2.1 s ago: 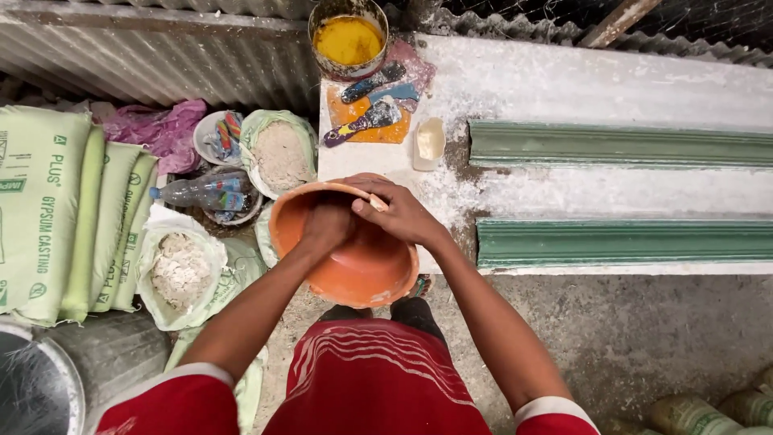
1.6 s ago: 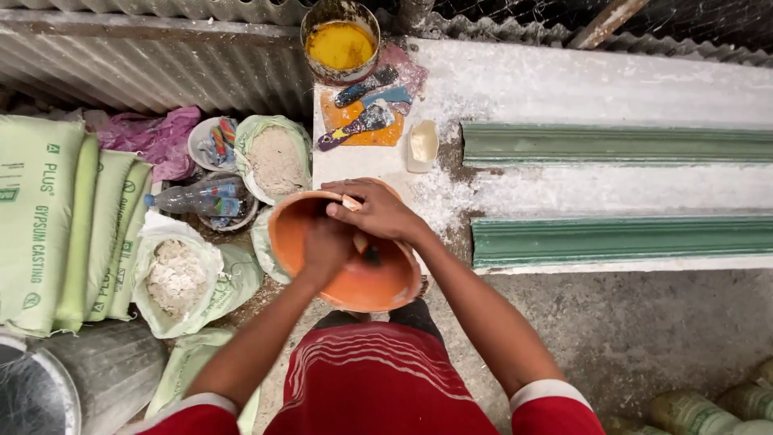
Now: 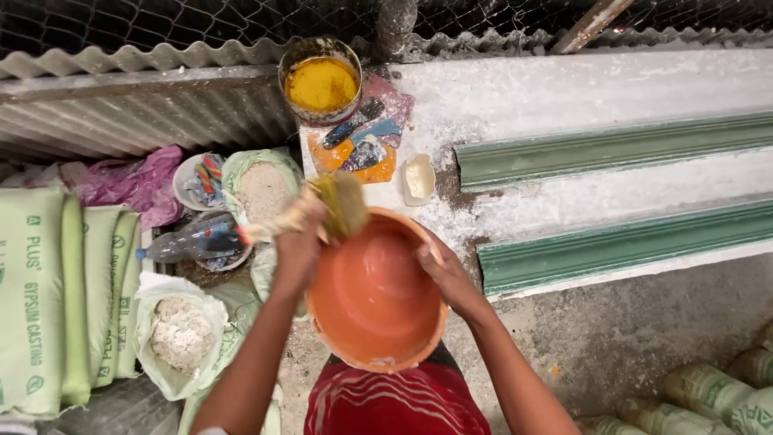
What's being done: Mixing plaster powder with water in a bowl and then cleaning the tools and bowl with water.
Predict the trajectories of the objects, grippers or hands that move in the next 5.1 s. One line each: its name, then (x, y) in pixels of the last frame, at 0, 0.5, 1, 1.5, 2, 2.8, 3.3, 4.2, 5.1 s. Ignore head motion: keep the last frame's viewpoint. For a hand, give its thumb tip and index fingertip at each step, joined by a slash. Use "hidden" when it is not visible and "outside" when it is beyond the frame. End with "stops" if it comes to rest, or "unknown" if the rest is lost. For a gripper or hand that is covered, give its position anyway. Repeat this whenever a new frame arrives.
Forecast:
orange plastic bowl: (376, 290) (542, 343) (615, 379) outside outside outside outside outside outside
yellow-stained brush: (314, 210) (339, 67) hidden hidden hidden hidden hidden hidden hidden
left hand: (323, 201)/(314, 203) (348, 85)/(341, 78) (543, 275)/(546, 267) outside/(764, 273) outside outside outside outside outside
right hand: (414, 239)/(403, 220) (598, 378)/(577, 358) outside/(641, 423) outside outside outside outside outside outside

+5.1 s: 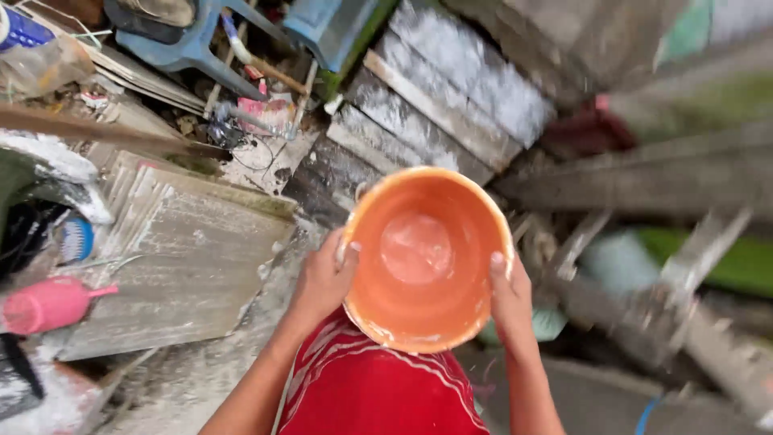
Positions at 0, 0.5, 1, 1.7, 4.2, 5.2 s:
orange plastic bowl: (426, 260) (322, 21) outside (273, 117) (263, 238) (263, 238)
pink plastic water dipper: (48, 304) (48, 304) hidden hidden (233, 185) (218, 157)
left hand: (361, 242)/(357, 226) (233, 57)/(237, 66) (253, 73)/(264, 97) (346, 156)/(336, 167) (282, 186)/(287, 183) (255, 164)/(254, 164)
right hand: (494, 246)/(498, 231) outside outside (200, 81)/(219, 73) (228, 134)/(210, 131) (208, 128)/(218, 119)

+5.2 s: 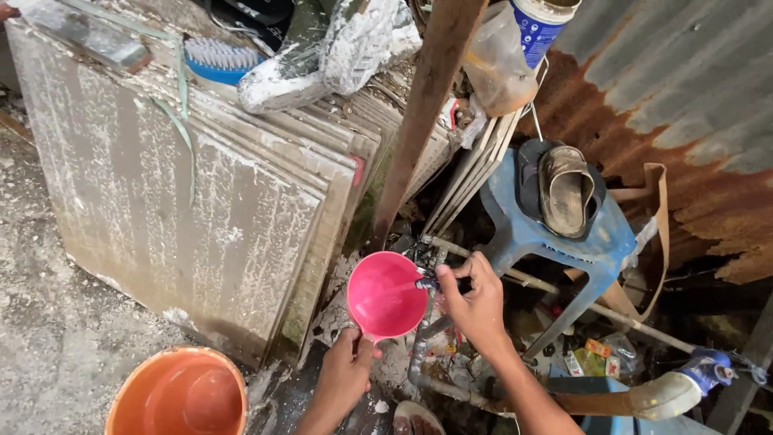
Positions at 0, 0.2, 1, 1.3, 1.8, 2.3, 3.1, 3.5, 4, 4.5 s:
black tap handle: (444, 278) (439, 274) (428, 271) stops
left hand: (371, 342)/(370, 333) (371, 343)/(372, 341) (368, 340)/(370, 337) (368, 339)/(368, 331) (370, 344)/(373, 344) (370, 340)/(372, 345) (372, 340)/(376, 346) stops
right hand: (440, 269)/(459, 285) (445, 269)/(452, 278) (455, 272)/(428, 265) stops

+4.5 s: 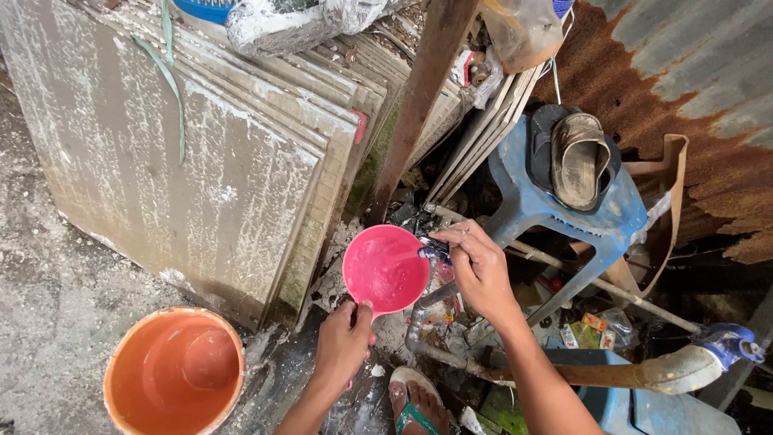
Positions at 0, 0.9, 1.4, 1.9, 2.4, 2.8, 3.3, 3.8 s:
pink plastic water dipper: (385, 269) (400, 260) (398, 257) (397, 260) (394, 259) (396, 259) (410, 254) (408, 260)
left hand: (368, 310)/(374, 319) (382, 304)/(387, 309) (383, 299)/(389, 310) (380, 300)/(387, 310) (379, 301)/(385, 314) (380, 298)/(387, 311) (391, 291)/(397, 307) (389, 296)/(391, 314)

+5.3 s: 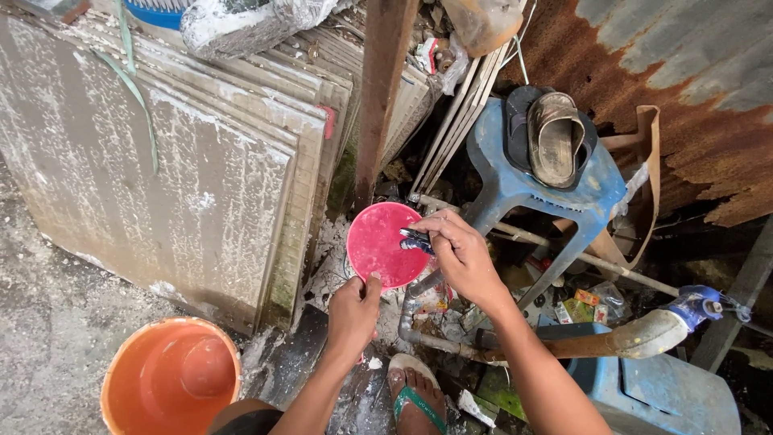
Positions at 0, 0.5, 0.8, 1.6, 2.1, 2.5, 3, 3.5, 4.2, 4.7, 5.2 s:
pink plastic water dipper: (389, 245) (388, 244) (382, 248) (184, 384) (167, 416) (158, 416) (122, 392) (352, 274) (374, 245) (367, 251) (363, 255)
black tap handle: (414, 234) (414, 236) (413, 243) (439, 254) (439, 254) (439, 254) (439, 254) (439, 254) (415, 235) (411, 236) (408, 232)
left hand: (376, 281)/(382, 299) (374, 281)/(379, 299) (369, 286)/(375, 301) (189, 426)/outside (191, 427)/outside (201, 426)/(180, 425) (169, 416)/(147, 409) (336, 327)/(334, 333) (368, 296)/(369, 301) (360, 296)/(365, 298) (355, 302)/(360, 304)
right hand: (439, 231)/(413, 229) (439, 231)/(411, 232) (440, 248)/(424, 268) (268, 356)/(264, 371) (227, 370)/(220, 366) (235, 368)/(229, 366) (244, 357)/(235, 356) (447, 280)/(422, 276) (411, 237)/(435, 242) (420, 234)/(436, 245) (426, 233)/(409, 224)

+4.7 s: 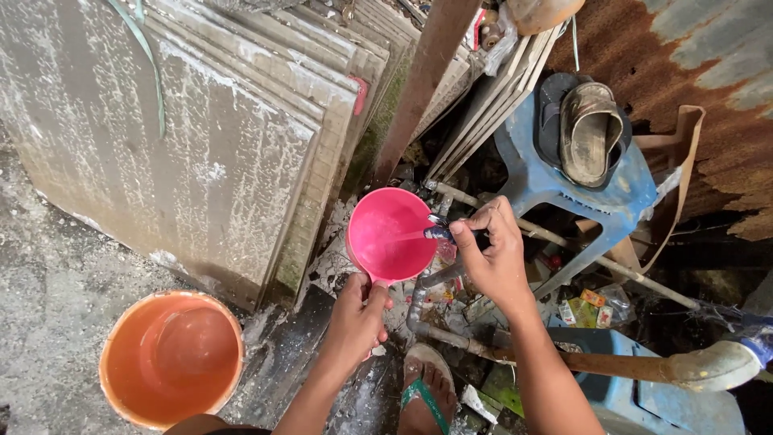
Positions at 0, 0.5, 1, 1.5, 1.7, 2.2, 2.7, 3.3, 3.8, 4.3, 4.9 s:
pink plastic water dipper: (393, 236) (387, 240) (385, 244) (385, 244) (383, 244) (384, 241) (383, 241) (382, 243) (384, 245) (387, 246) (367, 252)
black tap handle: (444, 225) (441, 220) (441, 222) (442, 223) (442, 222) (443, 223) (443, 224) (444, 227) (443, 239) (441, 236) (448, 258)
left hand: (383, 283)/(387, 285) (377, 288)/(381, 291) (374, 290)/(379, 291) (375, 292)/(380, 295) (372, 291)/(376, 297) (376, 287)/(375, 301) (376, 286)/(372, 302) (375, 288)/(370, 304) (377, 292)/(376, 304) (379, 291)/(375, 308) (352, 300)/(353, 318)
right hand: (457, 224)/(471, 237) (463, 224)/(444, 212) (468, 224)/(443, 214) (473, 226)/(444, 216) (472, 226)/(444, 217) (470, 225)/(445, 218) (468, 224)/(445, 217) (470, 226)/(445, 219) (469, 231)/(441, 232) (469, 232)/(440, 235) (477, 245)/(460, 264)

